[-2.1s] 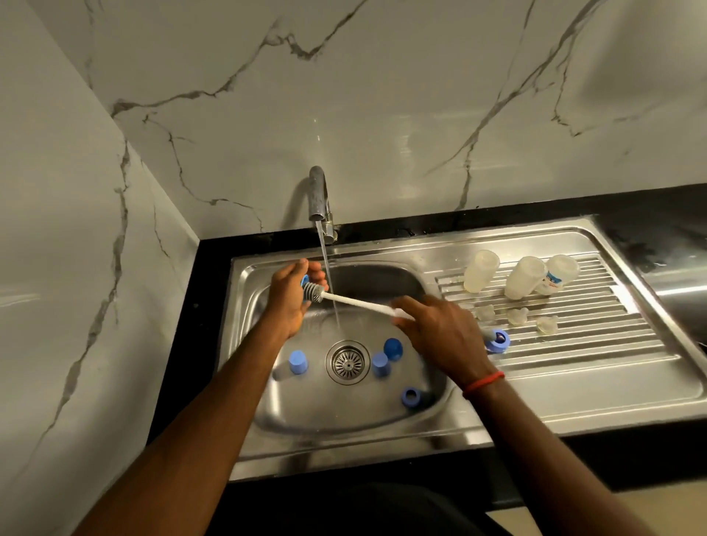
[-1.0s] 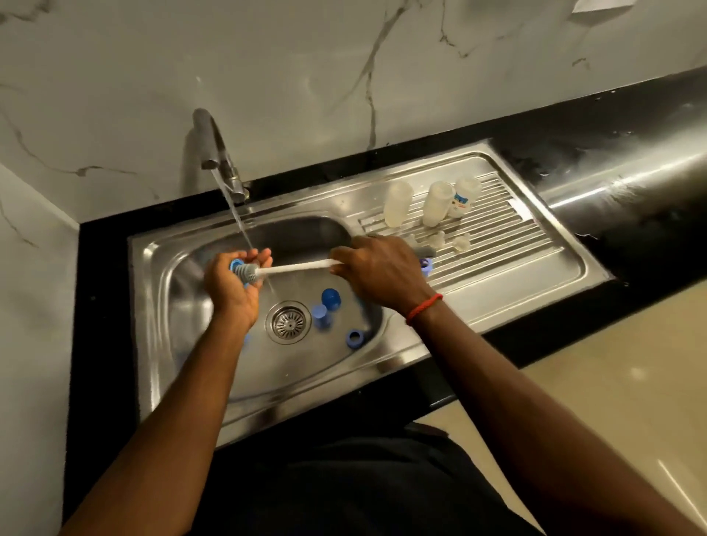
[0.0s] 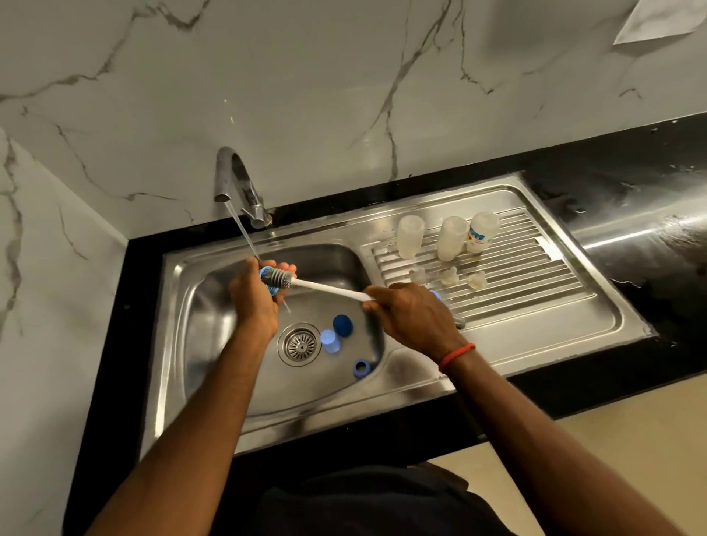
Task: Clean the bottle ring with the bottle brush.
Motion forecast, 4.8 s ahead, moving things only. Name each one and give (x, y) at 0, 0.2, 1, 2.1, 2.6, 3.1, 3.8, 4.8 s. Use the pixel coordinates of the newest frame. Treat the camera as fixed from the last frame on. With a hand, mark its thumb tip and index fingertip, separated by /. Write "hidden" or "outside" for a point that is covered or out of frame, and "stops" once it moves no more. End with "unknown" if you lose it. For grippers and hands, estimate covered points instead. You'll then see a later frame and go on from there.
white bottle brush with grey bristles: (362, 296) (348, 310) (469, 256) (493, 272) (456, 255) (389, 262) (379, 263) (369, 263)
sky-blue bottle ring: (268, 279) (263, 270) (430, 293) (465, 299) (427, 248) (273, 255) (266, 240) (263, 250)
left hand: (254, 260)/(273, 266) (252, 258)/(268, 262) (450, 308)/(433, 286) (472, 311)/(466, 288) (429, 256)/(423, 253) (268, 256)/(272, 244) (253, 239)/(266, 230) (260, 247)/(262, 245)
right hand: (367, 301)/(365, 291) (363, 318)/(362, 315) (479, 278)/(470, 282) (504, 297)/(498, 295) (470, 282)/(461, 280) (402, 286)/(396, 286) (395, 285)/(389, 285) (384, 281)/(382, 284)

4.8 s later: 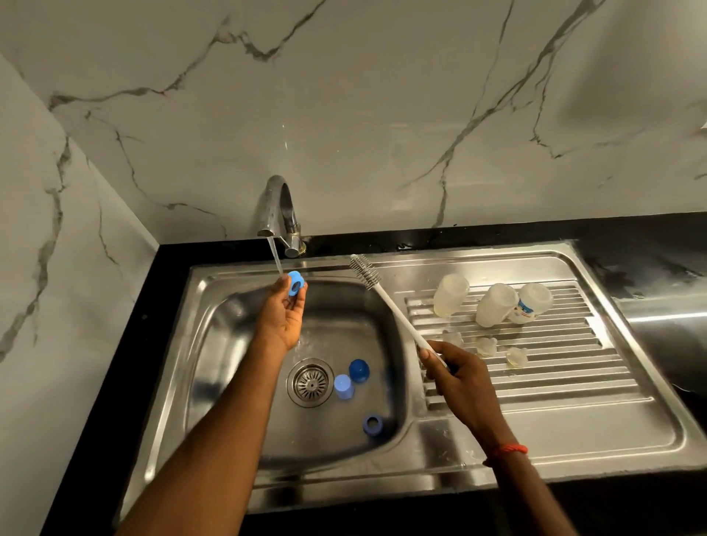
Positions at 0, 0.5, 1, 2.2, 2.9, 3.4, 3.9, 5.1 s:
white bottle brush with grey bristles: (408, 325) (405, 327) (407, 329) (419, 330) (503, 341) (557, 357) (562, 375) (406, 365)
sky-blue bottle ring: (294, 284) (295, 279) (291, 276) (324, 325) (400, 352) (509, 376) (501, 375) (491, 376)
left hand: (291, 280)/(293, 279) (306, 291)/(289, 269) (279, 270)/(303, 278) (327, 341)/(321, 316) (402, 379)/(404, 346) (512, 391)/(520, 363) (500, 392)/(508, 355) (360, 398)/(359, 384)
right hand: (422, 350)/(418, 351) (420, 353)/(417, 356) (422, 355)/(418, 357) (439, 362)/(435, 365) (517, 373)/(506, 372) (570, 398)/(556, 390) (577, 421)/(567, 408) (421, 389)/(419, 398)

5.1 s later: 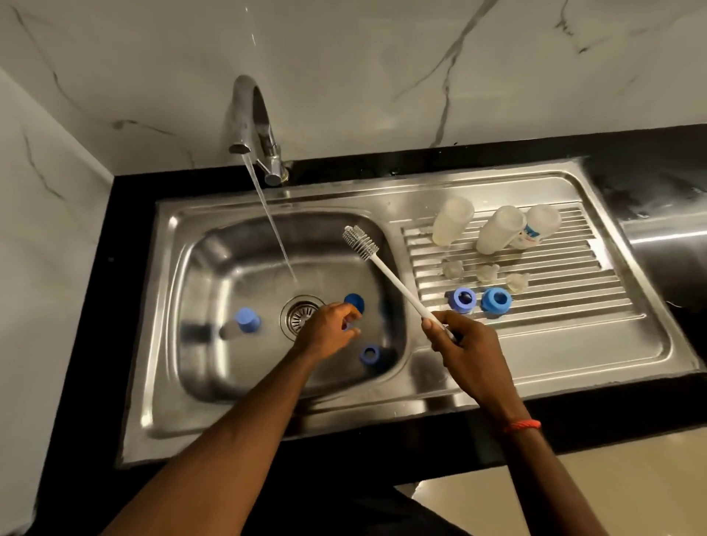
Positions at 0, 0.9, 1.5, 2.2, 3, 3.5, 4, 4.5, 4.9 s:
white bottle brush with grey bristles: (409, 296) (384, 284) (366, 271) (359, 259) (338, 247) (327, 275) (349, 254) (334, 279) (352, 249)
periwinkle bottle ring: (371, 356) (362, 316) (267, 249) (247, 219) (239, 233) (233, 234) (245, 231) (225, 248) (235, 254)
left hand: (357, 331)/(356, 318) (364, 318)/(364, 310) (256, 236)/(279, 248) (233, 210)/(253, 216) (227, 216)/(250, 225) (219, 225)/(235, 231) (229, 220)/(247, 228) (213, 236)/(239, 249) (230, 239)/(247, 256)
right hand: (426, 319)/(423, 328) (400, 307)/(400, 313) (380, 289)/(379, 291) (354, 277)/(357, 258) (358, 270)/(350, 241) (320, 279)/(322, 262) (354, 266)/(355, 253) (335, 293)/(336, 275) (361, 255)/(356, 234)

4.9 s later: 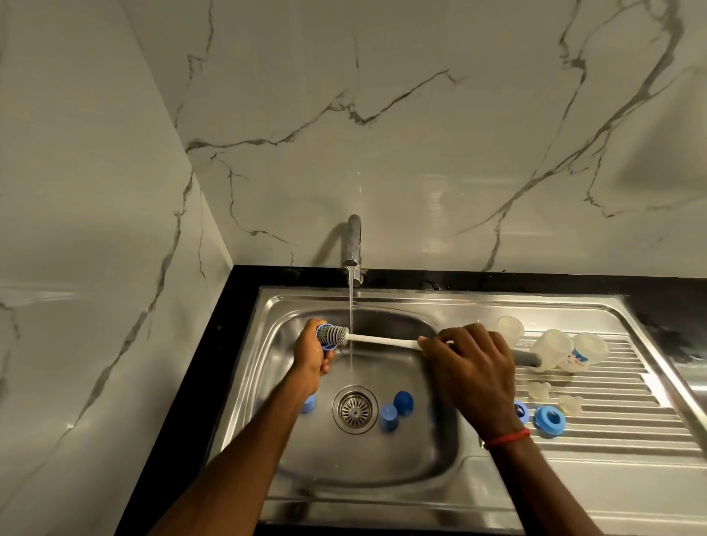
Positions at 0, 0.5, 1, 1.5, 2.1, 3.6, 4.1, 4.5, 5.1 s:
white bottle brush with grey bristles: (424, 346) (415, 360) (405, 355) (401, 371) (385, 380) (388, 374) (387, 378) (392, 380) (372, 400)
periwinkle bottle ring: (326, 336) (320, 327) (314, 321) (314, 333) (309, 350) (317, 344) (323, 346) (324, 344) (306, 333)
left hand: (323, 324)/(335, 340) (313, 314)/(322, 323) (306, 305)/(317, 317) (309, 318)/(317, 328) (304, 330)/(319, 333) (294, 316)/(318, 320) (315, 326)/(325, 325) (315, 324)/(326, 322) (297, 320)/(309, 316)
right hand: (431, 352)/(429, 334) (413, 383)/(421, 367) (404, 367)/(409, 359) (402, 375)/(403, 376) (393, 390)/(397, 400) (399, 390)/(401, 402) (391, 388)/(395, 393) (394, 391)/(400, 397) (377, 422)/(388, 411)

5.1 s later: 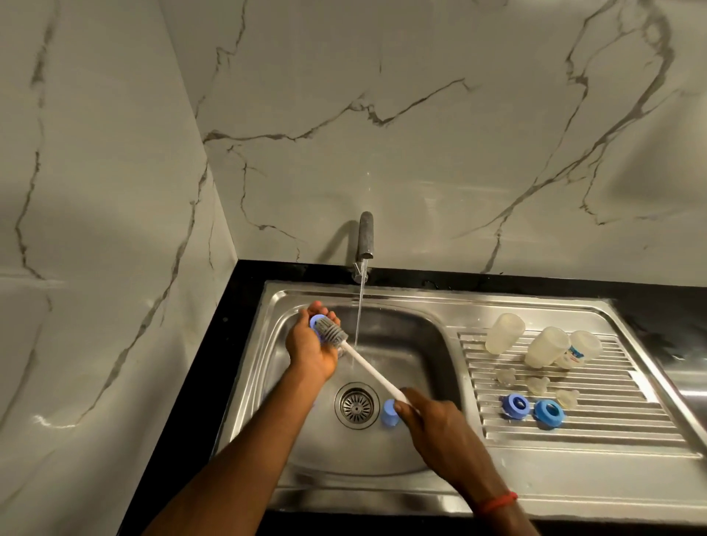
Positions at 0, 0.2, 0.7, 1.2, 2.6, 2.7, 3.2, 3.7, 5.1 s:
white bottle brush with grey bristles: (389, 387) (389, 381) (374, 373) (363, 379) (362, 381) (360, 376) (360, 383) (360, 369) (351, 369)
periwinkle bottle ring: (319, 324) (329, 338) (325, 334) (314, 329) (301, 334) (311, 339) (310, 340) (313, 331) (300, 331)
left hand: (310, 311)/(323, 307) (327, 320)/(333, 318) (319, 317)/(325, 312) (303, 312)/(306, 308) (298, 318)/(302, 318) (303, 323)/(307, 322) (283, 313)/(306, 317) (319, 328)/(314, 316) (302, 339)/(310, 338)
right hand: (398, 406)/(403, 399) (395, 399)/(399, 397) (374, 390)/(382, 388) (371, 396)/(375, 391) (372, 400)/(373, 395) (367, 392)/(369, 390) (366, 400)/(366, 396) (364, 386)/(363, 394) (354, 386)/(363, 393)

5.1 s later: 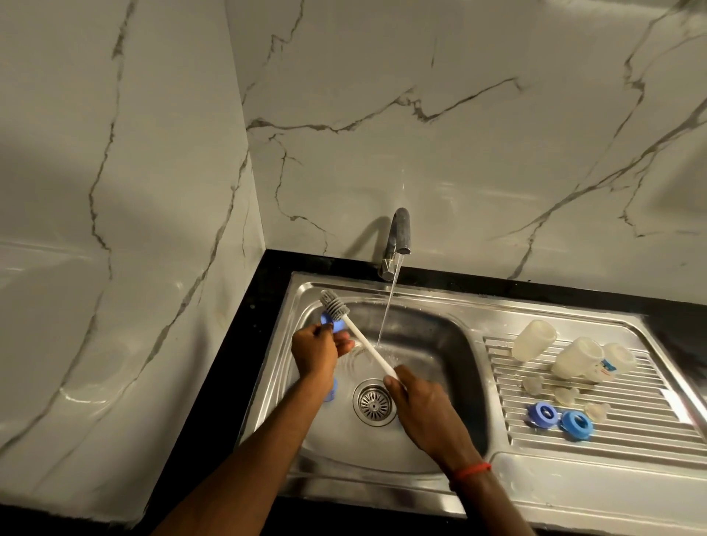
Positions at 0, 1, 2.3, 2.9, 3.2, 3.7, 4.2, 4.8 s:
white bottle brush with grey bristles: (383, 362) (404, 371) (423, 371) (431, 356) (432, 351) (387, 363) (396, 375) (445, 373)
periwinkle bottle ring: (331, 322) (316, 339) (337, 318) (338, 321) (336, 319) (332, 317) (347, 313) (379, 307)
left hand: (333, 329)/(340, 329) (316, 341)/(317, 320) (332, 312)/(339, 306) (332, 317)/(340, 316) (330, 314)/(338, 305) (329, 316)/(336, 307) (338, 306)/(347, 305) (372, 298)/(384, 303)
right hand: (387, 379)/(394, 387) (409, 392)/(409, 389) (418, 380)/(422, 375) (434, 369)/(443, 357) (437, 368)/(440, 345) (394, 373)/(392, 384) (405, 384)/(405, 403) (448, 390)/(452, 396)

